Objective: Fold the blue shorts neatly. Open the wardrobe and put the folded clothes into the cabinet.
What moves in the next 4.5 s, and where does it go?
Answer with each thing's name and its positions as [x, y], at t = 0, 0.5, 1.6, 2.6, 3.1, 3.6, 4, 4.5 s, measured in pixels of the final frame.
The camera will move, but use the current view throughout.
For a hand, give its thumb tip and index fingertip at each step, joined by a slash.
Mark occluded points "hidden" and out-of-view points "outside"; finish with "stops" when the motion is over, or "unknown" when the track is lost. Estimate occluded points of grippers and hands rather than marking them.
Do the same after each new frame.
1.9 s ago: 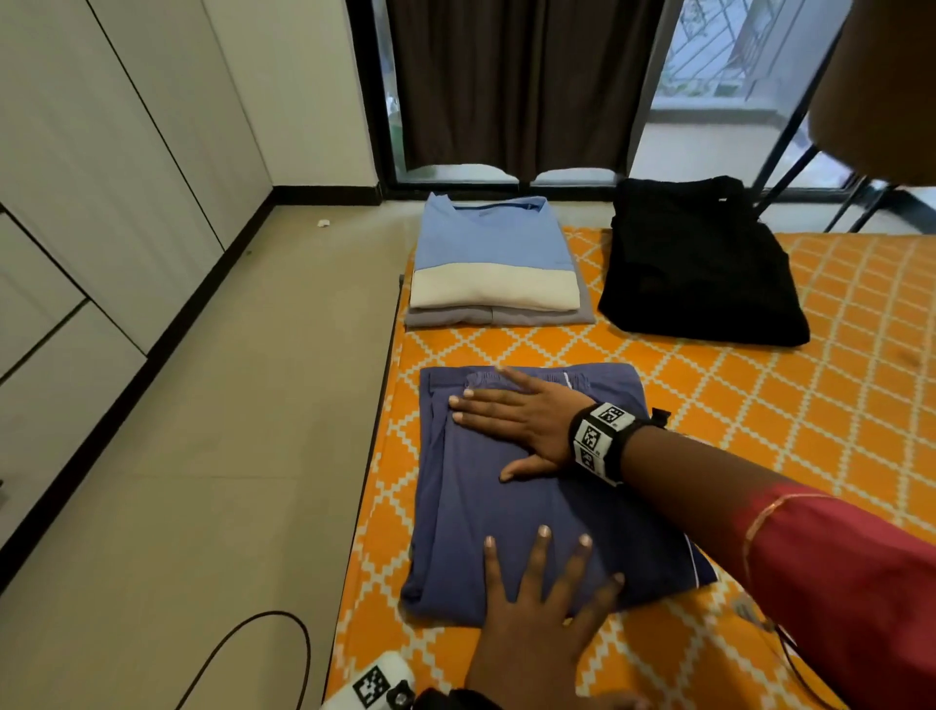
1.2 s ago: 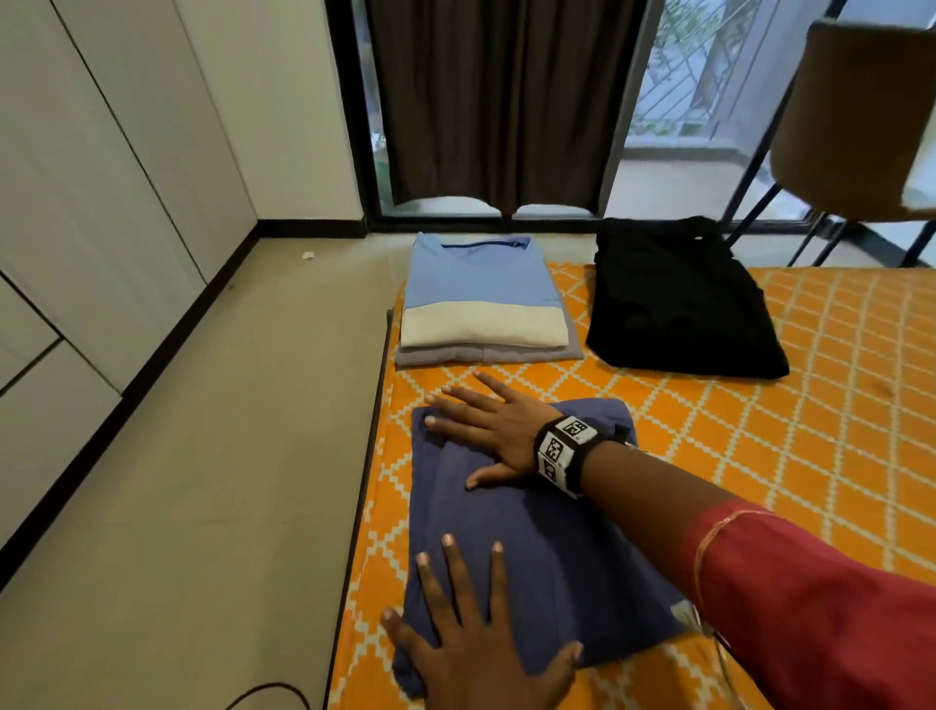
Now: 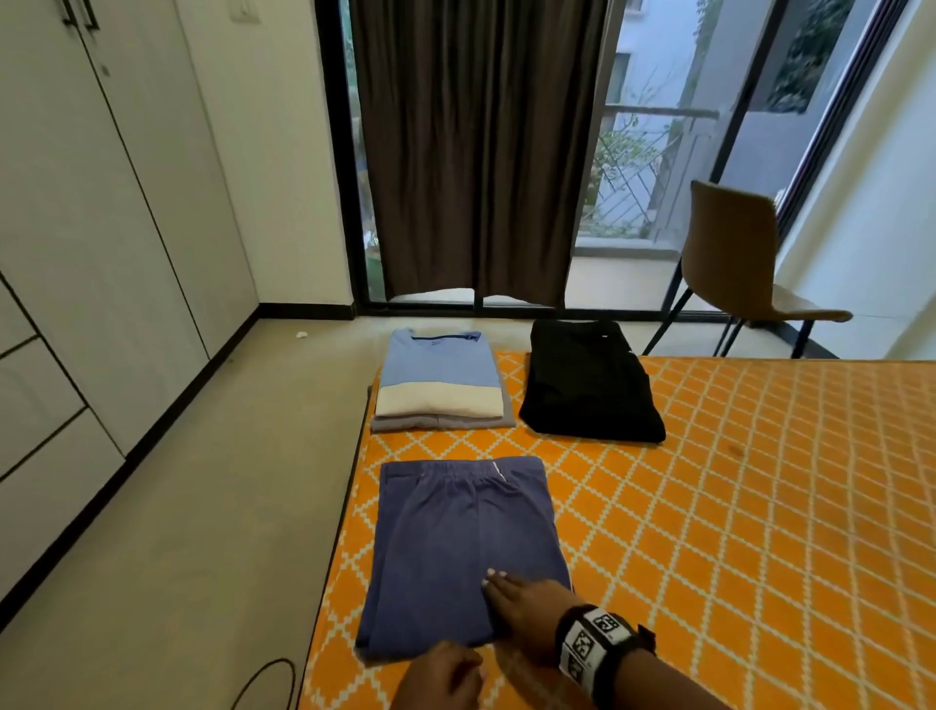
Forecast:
blue shorts: [461, 553] [428, 610] [466, 555] [595, 382] stops
left hand: [494, 677]/[496, 672] [375, 656]/[369, 658] [442, 554]/[435, 506] [586, 445]/[568, 384] [513, 571]/[510, 539] [419, 637]/[408, 598] [392, 609]/[348, 559] [16, 586]/[51, 524]
right hand: [501, 631]/[488, 587] [390, 680]/[392, 681] [518, 541]/[484, 502] [574, 446]/[585, 399] [515, 544]/[517, 511] [393, 620]/[375, 592] [335, 560]/[330, 560] [150, 503]/[168, 496]

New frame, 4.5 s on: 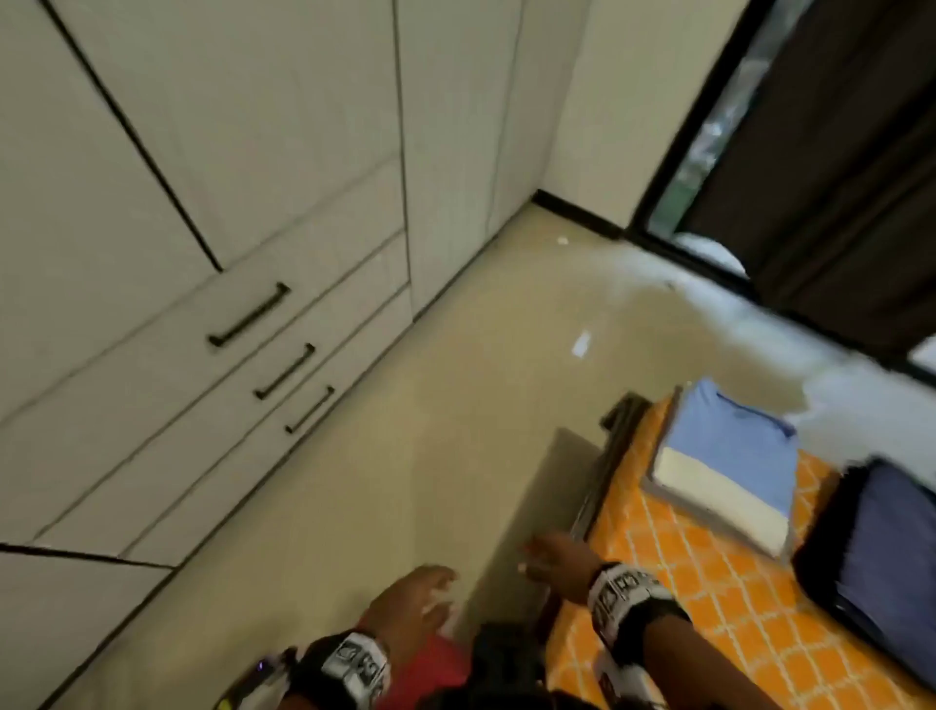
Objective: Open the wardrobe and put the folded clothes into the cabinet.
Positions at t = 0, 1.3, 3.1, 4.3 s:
grey wardrobe door: [73, 220] outside hidden hidden
grey wardrobe door: [256, 102] outside outside outside
left hand: [466, 623]/[488, 592] outside outside [341, 313]/[349, 291]
right hand: [528, 580]/[528, 559] outside [80, 401]/outside [409, 325]/[399, 311]

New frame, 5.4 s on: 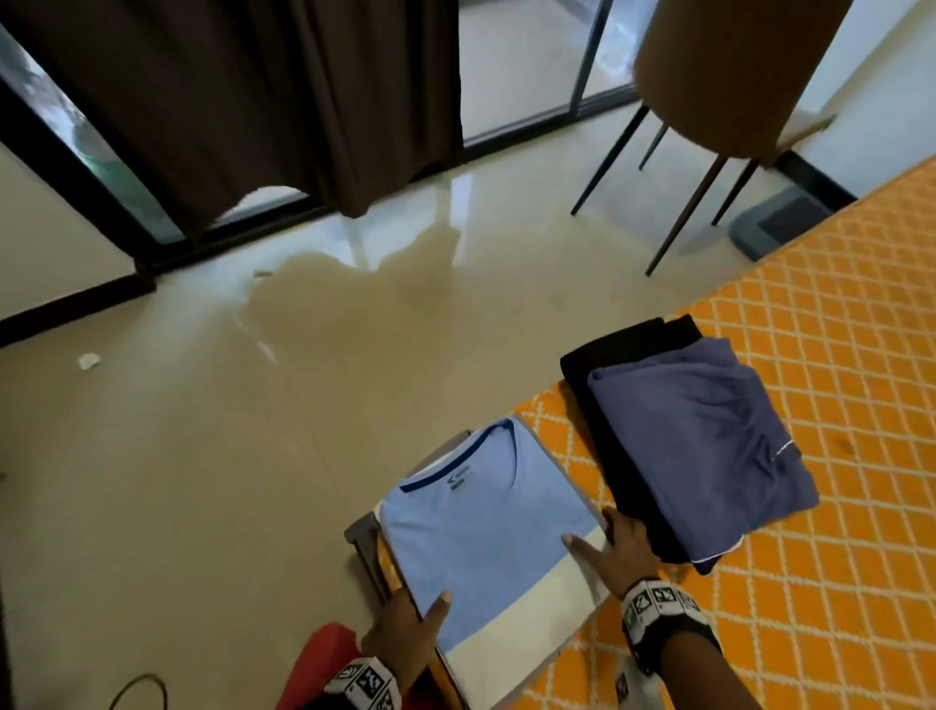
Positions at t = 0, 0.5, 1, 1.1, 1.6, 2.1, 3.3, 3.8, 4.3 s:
stack of folded blue-white and grey shirts: [497, 556] [490, 555] [445, 596] [418, 623] outside hidden hidden hidden hidden
left hand: [453, 588]/[445, 582] [475, 586]/[451, 566] [405, 601]/[403, 574] [366, 624]/[364, 597] unknown
right hand: [559, 537]/[602, 519] [548, 541]/[555, 533] [518, 603]/[522, 554] [499, 625]/[502, 558] outside unknown

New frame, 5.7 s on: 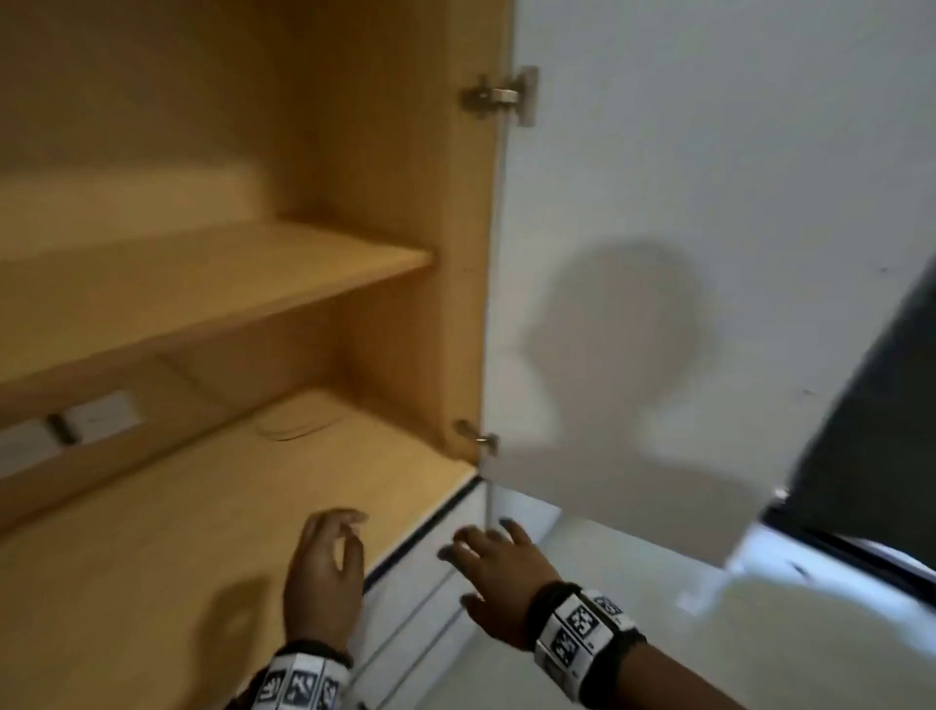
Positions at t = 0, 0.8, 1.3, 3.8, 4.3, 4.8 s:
blue shorts: hidden outside outside [497, 483] [155, 227] outside
folded black garment: hidden outside outside [501, 628] [180, 349] [19, 283]
left hand: [322, 536]/[339, 519] outside outside [428, 490]/[412, 470] unknown
right hand: [445, 598]/[421, 544] outside outside [578, 434]/[549, 429] [246, 159]/[212, 164] [40, 158]/[46, 188]

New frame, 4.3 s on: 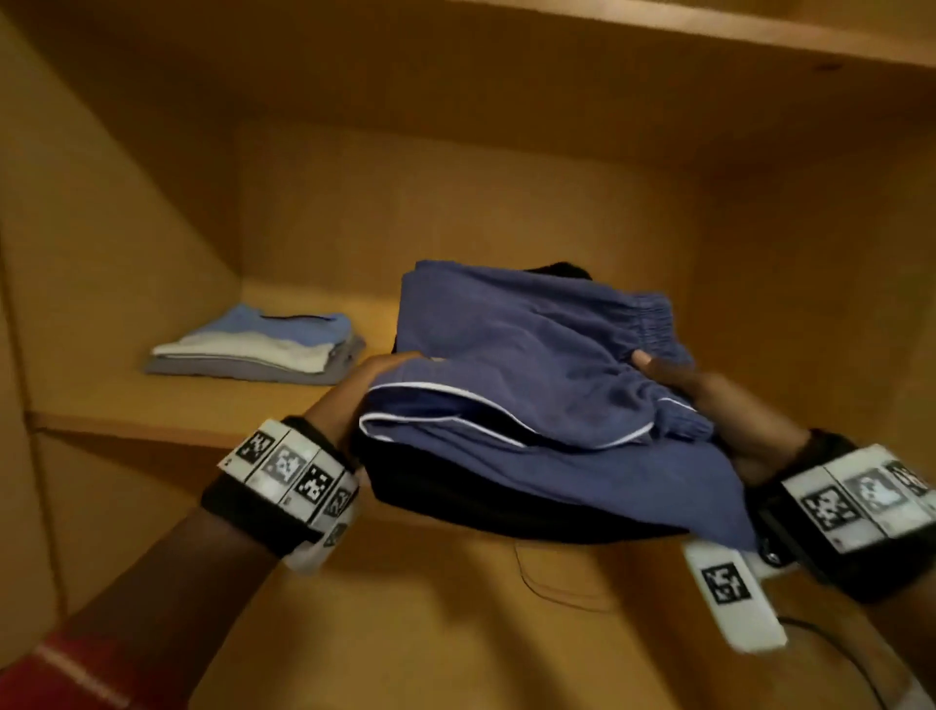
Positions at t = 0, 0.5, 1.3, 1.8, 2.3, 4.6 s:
blue shorts: [541, 388] [459, 338] [435, 347] [441, 352] stops
folded black garment: [505, 498] [445, 385] [416, 408] [434, 403] stops
grey wardrobe door: hidden hidden hidden outside outside [401, 378]
right hand: [649, 359]/[613, 352] [498, 317]/[490, 329] [466, 412]/[442, 367] [460, 434]/[452, 362] [498, 570]/[518, 479] unknown

